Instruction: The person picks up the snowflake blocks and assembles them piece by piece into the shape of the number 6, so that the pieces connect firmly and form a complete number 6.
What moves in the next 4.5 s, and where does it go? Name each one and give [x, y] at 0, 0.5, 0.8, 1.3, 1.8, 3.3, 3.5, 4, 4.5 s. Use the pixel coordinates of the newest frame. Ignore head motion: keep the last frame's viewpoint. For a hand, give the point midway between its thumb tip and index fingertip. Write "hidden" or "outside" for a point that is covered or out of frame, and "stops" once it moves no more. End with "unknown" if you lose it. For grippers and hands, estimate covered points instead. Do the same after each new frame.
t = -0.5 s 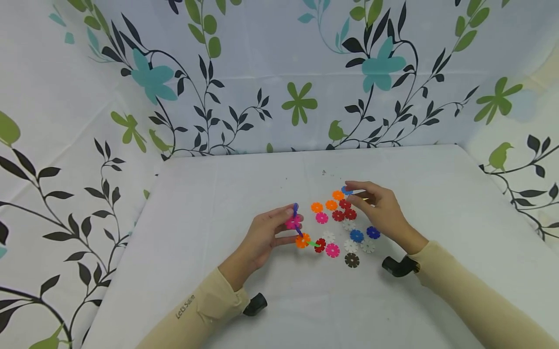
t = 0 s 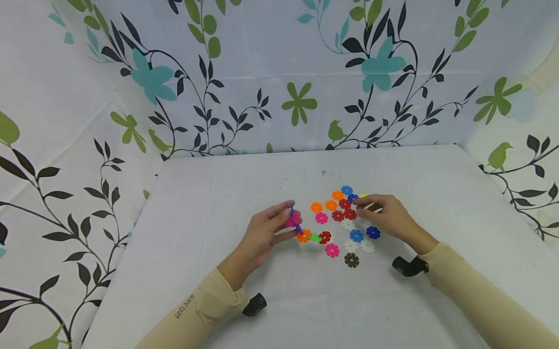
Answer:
light blue snowflake block: [356, 236] [355, 235] [356, 235] [346, 222] [321, 203] [301, 207] [299, 211] [290, 210] [286, 208]
left hand: [288, 207] [285, 205] [287, 206] [287, 206] [293, 214] [298, 218] [299, 217] [287, 209] [283, 207]
right hand: [350, 209] [350, 235] [350, 236] [344, 221] [320, 203] [298, 205] [296, 208] [318, 189] [354, 174]

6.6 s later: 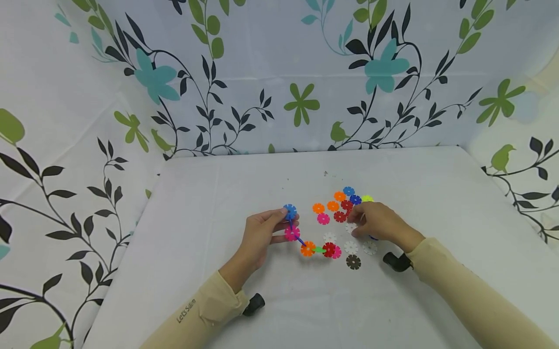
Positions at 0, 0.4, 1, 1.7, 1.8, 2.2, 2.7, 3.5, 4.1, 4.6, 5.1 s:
multicolored snowflake block chain: [300, 241] [300, 242] [304, 245] [306, 246] [306, 247] [305, 249] [300, 253] [304, 249] [302, 246] stops
light blue snowflake block: [290, 212] [291, 212] [295, 213] [298, 214] [299, 215] [299, 216] [300, 218] [301, 217] [293, 216] stops
white snowflake block: [351, 228] [351, 228] [339, 213] [315, 209] [313, 209] [310, 208] [309, 209] [310, 209] [295, 206] stops
left hand: [286, 211] [287, 212] [291, 214] [295, 214] [295, 215] [295, 216] [297, 216] [297, 216] [287, 208] stops
right hand: [346, 229] [346, 228] [336, 212] [313, 208] [311, 207] [310, 206] [308, 209] [308, 207] [360, 165] [381, 183] [379, 216]

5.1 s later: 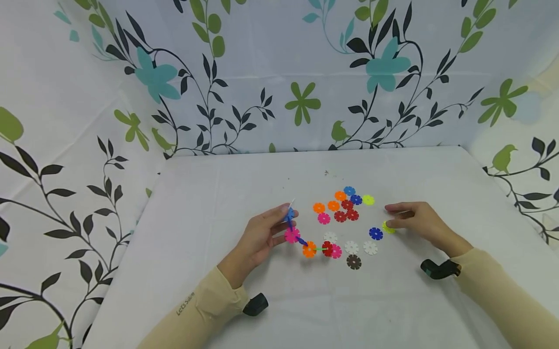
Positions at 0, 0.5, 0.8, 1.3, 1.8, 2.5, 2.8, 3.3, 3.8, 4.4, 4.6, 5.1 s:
multicolored snowflake block chain: [301, 242] [302, 242] [303, 242] [313, 236] [315, 235] [310, 246] [309, 249] [308, 250] [309, 251] [303, 252] [301, 251] [295, 241]
light blue snowflake block: [290, 215] [288, 216] [285, 217] [296, 222] [296, 221] [296, 223] [297, 225] [297, 225] [297, 226] [288, 234] [285, 232] [274, 226]
white snowflake block: [292, 205] [289, 206] [286, 207] [293, 210] [292, 208] [297, 210] [299, 212] [300, 214] [299, 215] [293, 224] [288, 223] [274, 216]
yellow snowflake block: [388, 227] [388, 227] [388, 226] [374, 216] [344, 208] [319, 203] [310, 202] [309, 203] [305, 206] [298, 215] [292, 213] [273, 207]
left hand: [287, 208] [285, 208] [284, 207] [289, 209] [288, 207] [292, 211] [294, 212] [295, 214] [296, 216] [292, 215] [287, 214] [269, 206]
right hand: [379, 216] [380, 227] [382, 225] [369, 211] [343, 206] [317, 200] [310, 199] [308, 200] [303, 203] [296, 211] [300, 201] [349, 170]

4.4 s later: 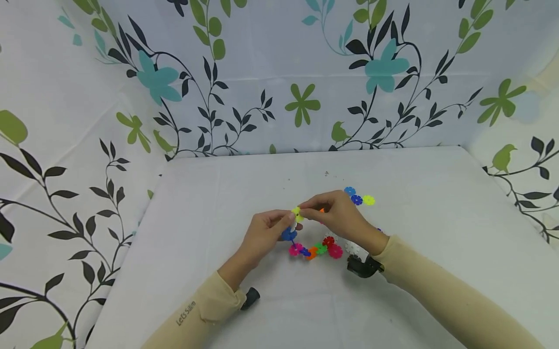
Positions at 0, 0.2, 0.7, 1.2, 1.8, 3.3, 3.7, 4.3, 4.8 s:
multicolored snowflake block chain: [304, 252] [302, 251] [296, 241] [300, 237] [299, 245] [301, 249] [304, 249] [307, 251] [306, 254]
light blue snowflake block: [289, 234] [286, 233] [275, 226] [275, 224] [275, 226] [278, 230] [281, 229] stops
white snowflake block: [293, 224] [288, 223] [275, 216] [275, 214] [273, 215] [277, 219] [280, 217] stops
yellow snowflake block: [298, 214] [292, 213] [274, 207] [274, 203] [273, 204] [277, 207] [281, 206] [287, 209] [285, 209]
dark blue snowflake block: [376, 234] [376, 234] [376, 234] [376, 234] [376, 234] [375, 230] [349, 215] [304, 202] [295, 202]
left hand: [293, 215] [287, 215] [269, 207] [270, 202] [269, 202] [273, 205] [278, 208] [283, 209] [282, 209]
right hand: [296, 211] [301, 201] [349, 171] [366, 169] [367, 186] [369, 228] [346, 211] [303, 202] [295, 201]

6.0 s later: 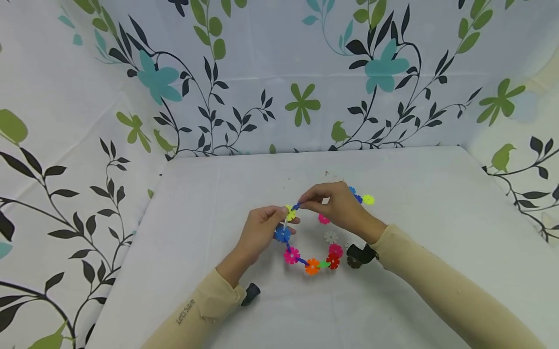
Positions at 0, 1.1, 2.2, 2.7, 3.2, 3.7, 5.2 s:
multicolored snowflake block chain: [302, 261] [301, 249] [295, 245] [296, 245] [301, 242] [304, 233] [314, 242]
light blue snowflake block: [282, 234] [277, 237] [271, 235] [271, 236] [276, 233] [283, 230] [287, 235]
white snowflake block: [286, 223] [274, 228] [267, 227] [270, 228] [273, 226] [282, 224] [286, 227]
yellow snowflake block: [290, 213] [274, 219] [265, 218] [267, 218] [272, 216] [280, 217] [285, 218]
dark blue snowflake block: [296, 207] [278, 210] [269, 209] [271, 207] [274, 204] [281, 205] [287, 207]
white snowflake block: [331, 237] hidden hidden [331, 236] [332, 209] [314, 197] [290, 194]
left hand: [285, 211] [272, 207] [263, 207] [264, 207] [268, 205] [276, 207] [280, 207]
right hand: [295, 206] [329, 213] [326, 236] [328, 235] [330, 209] [313, 195] [292, 196]

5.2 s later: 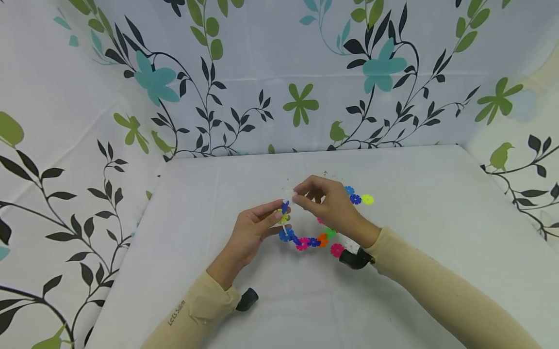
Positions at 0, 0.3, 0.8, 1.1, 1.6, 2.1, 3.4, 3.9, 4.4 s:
multicolored snowflake block chain: [313, 242] [315, 244] [307, 238] [307, 243] [304, 239] [306, 234] [307, 218] [307, 221] [309, 225]
light blue snowflake block: [286, 236] [287, 237] [285, 240] [282, 241] [279, 239] [276, 235] [278, 227] stops
white snowflake block: [285, 228] [286, 229] [283, 235] [278, 235] [275, 233] [269, 228] [268, 222] [270, 223] [271, 226]
yellow snowflake block: [284, 218] [285, 219] [280, 227] [274, 226] [269, 224] [262, 220] [260, 215] [262, 217] [263, 218]
dark blue snowflake block: [286, 207] [287, 208] [285, 217] [276, 216] [270, 214] [260, 209] [256, 205] [260, 206] [261, 208]
white snowflake block: [288, 195] [287, 195] [287, 206] [277, 205] [272, 204] [259, 200] [253, 193] [258, 195] [260, 196]
left hand: [279, 208] [281, 209] [283, 207] [275, 206] [267, 203] [255, 197] [249, 194] [252, 196] [254, 196]
right hand: [290, 196] [290, 197] [287, 204] [296, 195] [326, 179] [339, 183] [332, 243] [331, 250] [337, 247]

